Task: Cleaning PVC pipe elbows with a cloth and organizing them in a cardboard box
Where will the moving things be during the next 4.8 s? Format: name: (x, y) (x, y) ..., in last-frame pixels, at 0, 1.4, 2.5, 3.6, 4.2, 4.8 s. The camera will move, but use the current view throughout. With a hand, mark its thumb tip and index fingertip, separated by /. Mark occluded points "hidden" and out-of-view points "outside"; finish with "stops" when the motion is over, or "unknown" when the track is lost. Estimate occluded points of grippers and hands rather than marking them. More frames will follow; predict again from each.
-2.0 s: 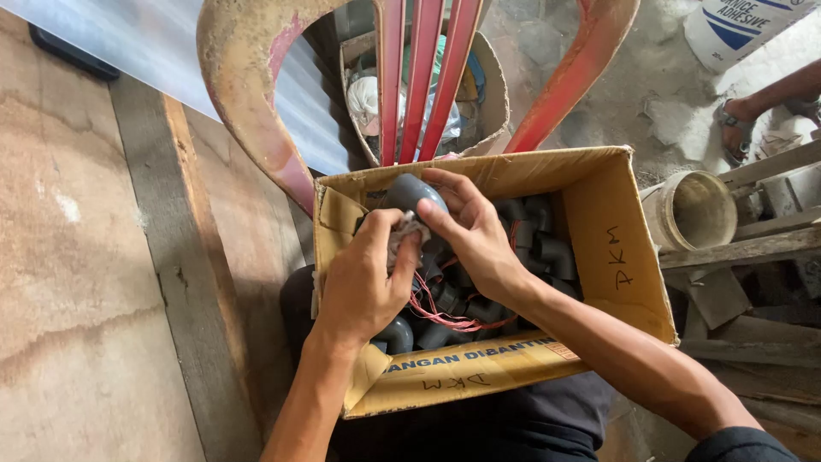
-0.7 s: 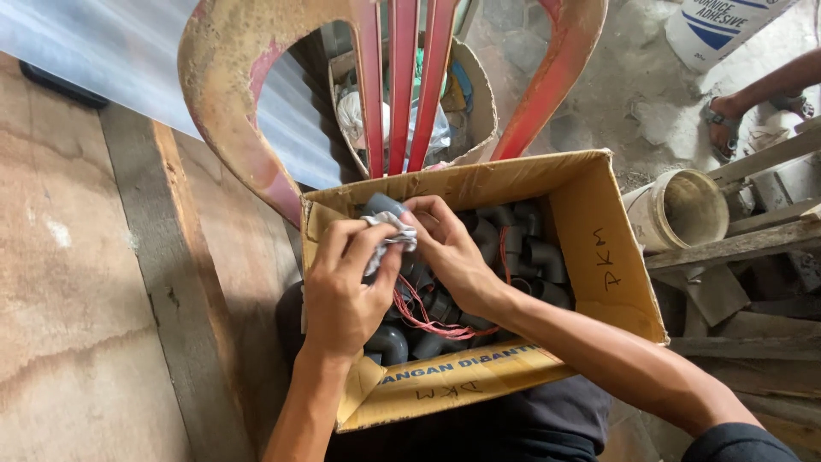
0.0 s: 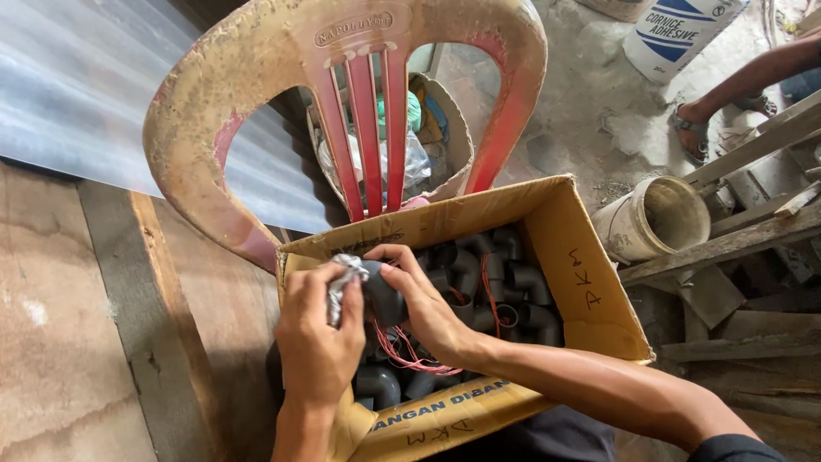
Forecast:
white-grey cloth: (343, 280) (375, 262) (386, 285) (351, 275) (377, 260) (359, 283)
grey PVC elbow: (380, 289) (398, 296) (384, 271) (381, 280) (384, 288) (375, 289)
left hand: (353, 280)/(343, 269) (382, 296)/(386, 264) (393, 299)/(395, 283) (356, 285)/(353, 270) (356, 289)/(378, 261) (376, 289)/(366, 279)
right hand: (384, 267)/(368, 262) (400, 260)/(379, 258) (390, 264)/(374, 253) (369, 277)/(359, 269) (368, 324)/(355, 264) (364, 315)/(369, 279)

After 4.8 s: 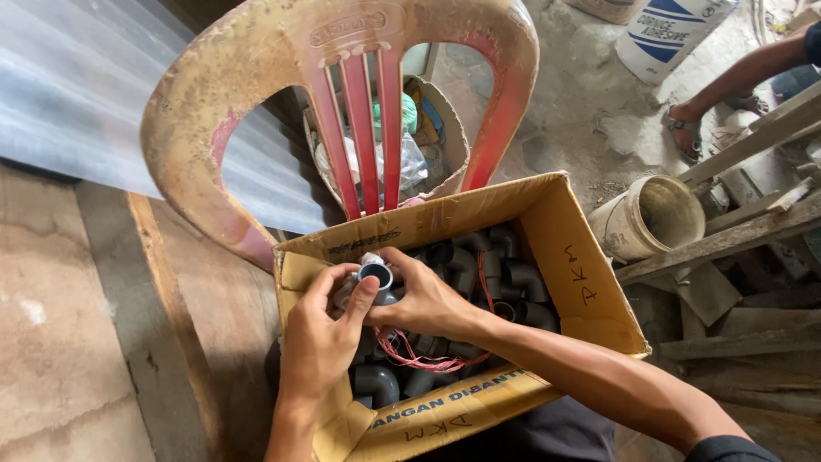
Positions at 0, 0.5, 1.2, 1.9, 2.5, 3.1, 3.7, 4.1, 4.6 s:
white-grey cloth: (357, 275) (370, 302) (377, 296) (379, 300) (350, 273) stops
grey PVC elbow: (373, 285) (390, 279) (392, 259) (425, 298) (426, 258) (427, 273) (421, 281) (408, 273) (397, 270)
red plastic string: (417, 359) (417, 359) (417, 359) (417, 359) (417, 359) (422, 337) (356, 320) (361, 321) (410, 344)
left hand: (374, 284)/(364, 274) (382, 283)/(372, 276) (383, 289)/(384, 286) (379, 292)/(381, 287) (396, 313)/(398, 296) (414, 357)/(401, 372) (361, 330)/(371, 326) (337, 377)/(349, 367) (405, 312)/(408, 270)
right hand: (362, 310)/(367, 275) (385, 305)/(376, 271) (392, 293)/(398, 237) (431, 309)/(401, 275) (433, 261)/(415, 238) (433, 276)/(417, 258) (425, 263)/(387, 295) (424, 264)/(400, 263) (405, 282)/(392, 244)

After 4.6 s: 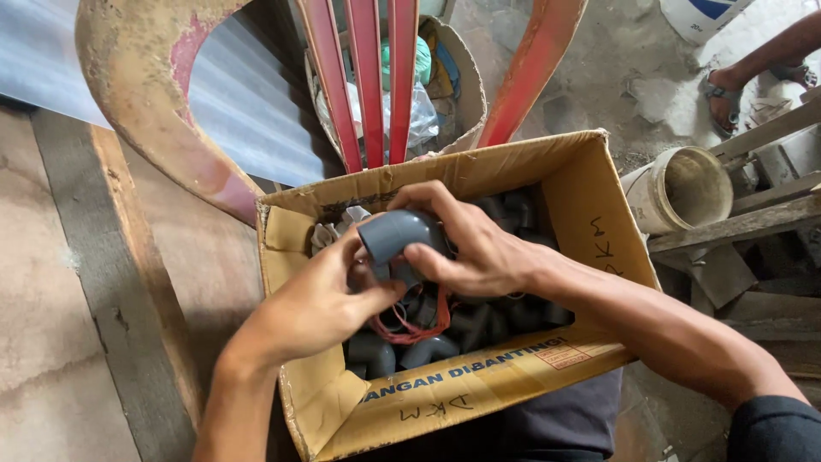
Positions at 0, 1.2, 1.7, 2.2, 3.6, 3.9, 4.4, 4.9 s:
grey PVC elbow: (400, 236) (468, 247) (454, 242) (438, 228) (338, 260) (380, 259) (415, 261) (366, 309)
red plastic string: (413, 331) (442, 292) (381, 256) (381, 262) (401, 267) (426, 268) (458, 352) (475, 340)
left hand: (408, 286)/(413, 236) (396, 323)/(411, 322) (292, 305)/(310, 295) (371, 240)/(370, 222) (342, 283)/(358, 229) (375, 284)/(392, 233) (363, 263)/(415, 239) (410, 355)/(447, 277)
right hand: (409, 252)/(396, 206) (459, 265)/(422, 226) (455, 273)/(425, 234) (442, 251)/(410, 203) (472, 211)/(447, 221) (415, 283)/(441, 283) (513, 457)/(543, 449) (525, 402)/(554, 417)

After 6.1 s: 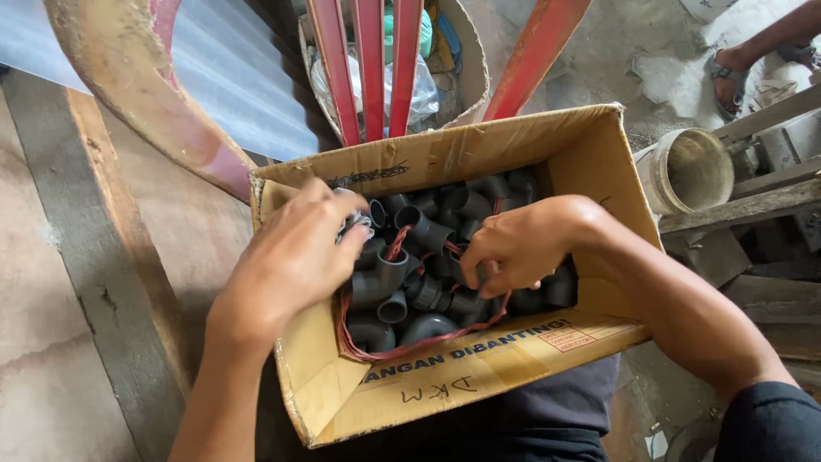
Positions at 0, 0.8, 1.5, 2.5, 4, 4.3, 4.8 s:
white-grey cloth: (354, 225) (358, 232) (346, 202) (425, 213) (454, 225) (437, 192) (438, 188)
grey PVC elbow: (390, 307) (394, 273) (398, 240) (427, 207) (446, 247) (448, 230) (451, 209)
left hand: (355, 229)/(362, 212) (360, 247)/(357, 215) (363, 207)/(347, 181) (414, 226)/(423, 217) (443, 246)/(446, 227) (434, 214)/(433, 187) (429, 212)/(432, 183)
right hand: (483, 291)/(477, 288) (404, 312)/(371, 310) (418, 236)/(402, 194) (430, 193)/(396, 176) (420, 178)/(422, 222) (431, 169)/(413, 208) (447, 151)/(421, 183)

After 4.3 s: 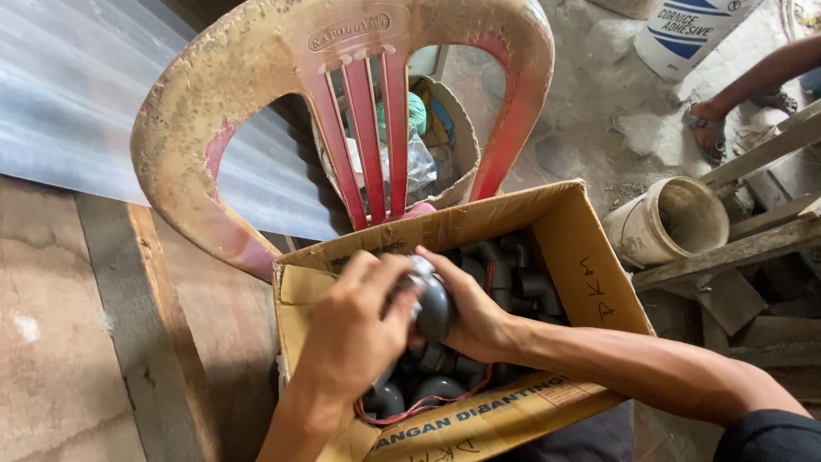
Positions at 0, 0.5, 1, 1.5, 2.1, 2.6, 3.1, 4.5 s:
white-grey cloth: (417, 273) (418, 270) (424, 299) (383, 288) (382, 313) (381, 333) (362, 320) (397, 330)
grey PVC elbow: (431, 303) (432, 283) (433, 289) (423, 294) (443, 338) (403, 350) (392, 321) (425, 273)
left hand: (417, 290)/(415, 268) (413, 289)/(414, 266) (419, 312)/(409, 310) (400, 296)/(369, 273) (398, 328)/(409, 316) (384, 333)/(391, 335) (366, 315)/(378, 296) (389, 299)/(369, 312)
right hand: (416, 250)/(403, 284) (428, 234)/(408, 262) (424, 245)/(422, 275) (415, 247)/(412, 283) (399, 273)/(446, 362) (422, 367)/(407, 336) (404, 364)/(396, 294) (405, 304)/(403, 264)

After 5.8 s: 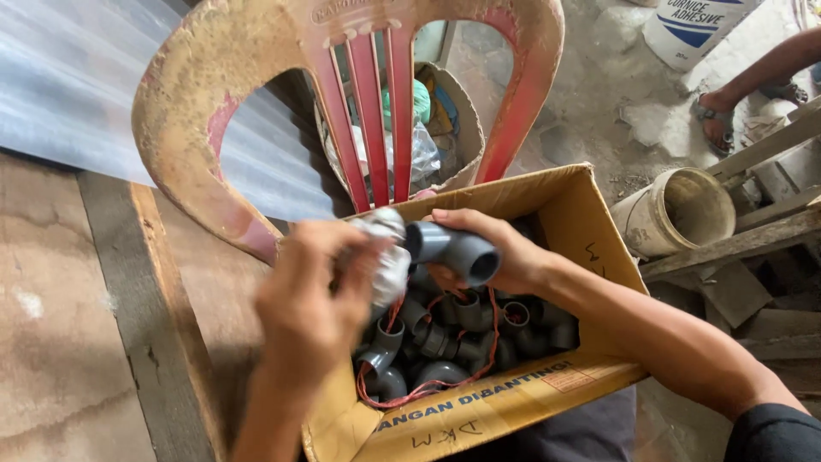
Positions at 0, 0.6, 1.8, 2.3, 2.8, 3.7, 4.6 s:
white-grey cloth: (385, 257) (429, 283) (413, 250) (420, 242) (456, 266) (360, 289) (360, 289)
grey PVC elbow: (453, 249) (460, 234) (453, 270) (447, 260) (438, 253) (455, 242) (434, 273)
red plastic string: (421, 388) (421, 388) (421, 388) (421, 388) (421, 388) (366, 375) (323, 333)
left hand: (384, 248)/(362, 237) (426, 267)/(423, 269) (411, 246)/(405, 232) (408, 251)/(408, 226) (447, 276)/(433, 289) (503, 360)/(530, 330) (348, 349)/(364, 300)
right hand: (435, 216)/(435, 257) (454, 200)/(436, 212) (440, 236)/(409, 243) (436, 234)/(403, 216) (445, 209)/(413, 251) (458, 191)/(424, 228) (434, 292)/(412, 242)

